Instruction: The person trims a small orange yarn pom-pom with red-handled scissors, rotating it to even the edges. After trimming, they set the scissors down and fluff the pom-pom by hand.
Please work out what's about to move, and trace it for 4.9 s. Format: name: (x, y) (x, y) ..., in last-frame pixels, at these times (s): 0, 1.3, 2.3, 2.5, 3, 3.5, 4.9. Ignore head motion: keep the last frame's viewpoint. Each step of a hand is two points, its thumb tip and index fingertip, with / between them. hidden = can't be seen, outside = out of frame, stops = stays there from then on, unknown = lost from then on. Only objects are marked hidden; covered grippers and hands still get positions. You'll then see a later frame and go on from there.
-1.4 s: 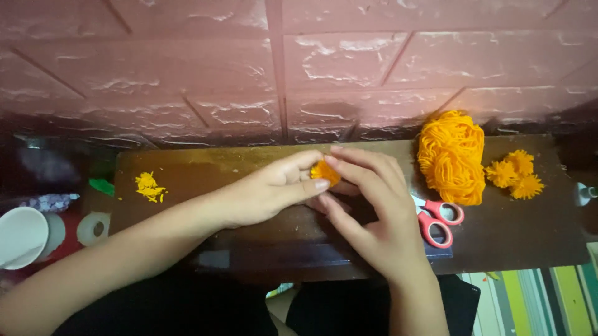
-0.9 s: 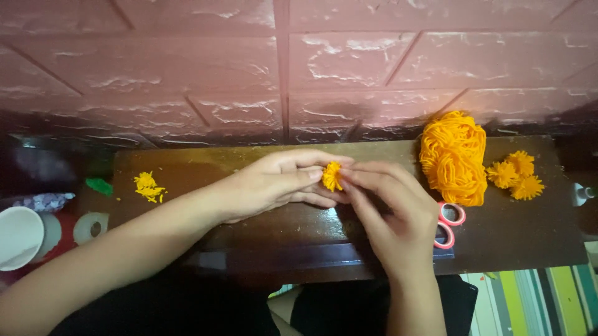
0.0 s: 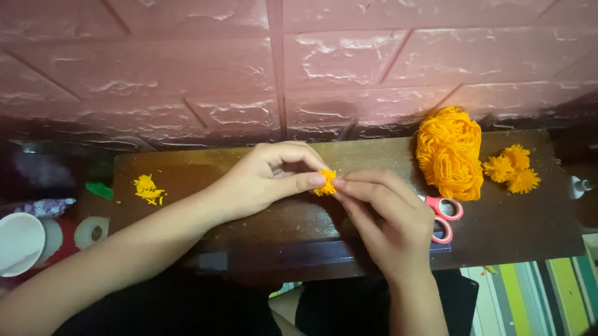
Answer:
left hand: (322, 180)/(330, 179) (318, 183)/(321, 176) (321, 202)/(333, 169) (319, 184)/(327, 173) (320, 186)/(326, 176) (321, 194)/(331, 164) (319, 187)/(324, 179)
right hand: (337, 193)/(337, 185) (332, 198)/(340, 177) (343, 190)/(345, 183) (334, 197)/(343, 173) (341, 190)/(340, 176) (343, 192)/(346, 181) (332, 198)/(340, 181)

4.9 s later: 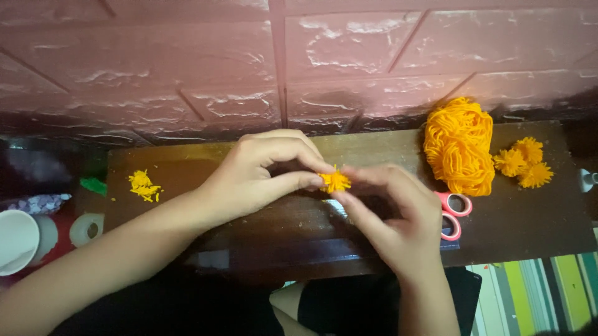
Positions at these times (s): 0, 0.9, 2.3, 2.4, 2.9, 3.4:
small orange yarn pom-pom: (335, 181) (332, 182) (337, 164) (336, 165) (335, 176) (333, 165)
left hand: (325, 184)/(331, 175) (321, 173)/(339, 163) (321, 181)/(337, 146) (323, 186)/(338, 151) (325, 178)/(333, 169) (320, 167)/(323, 166)
right hand: (338, 195)/(348, 176) (343, 189)/(348, 181) (347, 176)/(357, 158) (336, 182)/(348, 163) (347, 181)/(352, 163) (347, 186)/(355, 193)

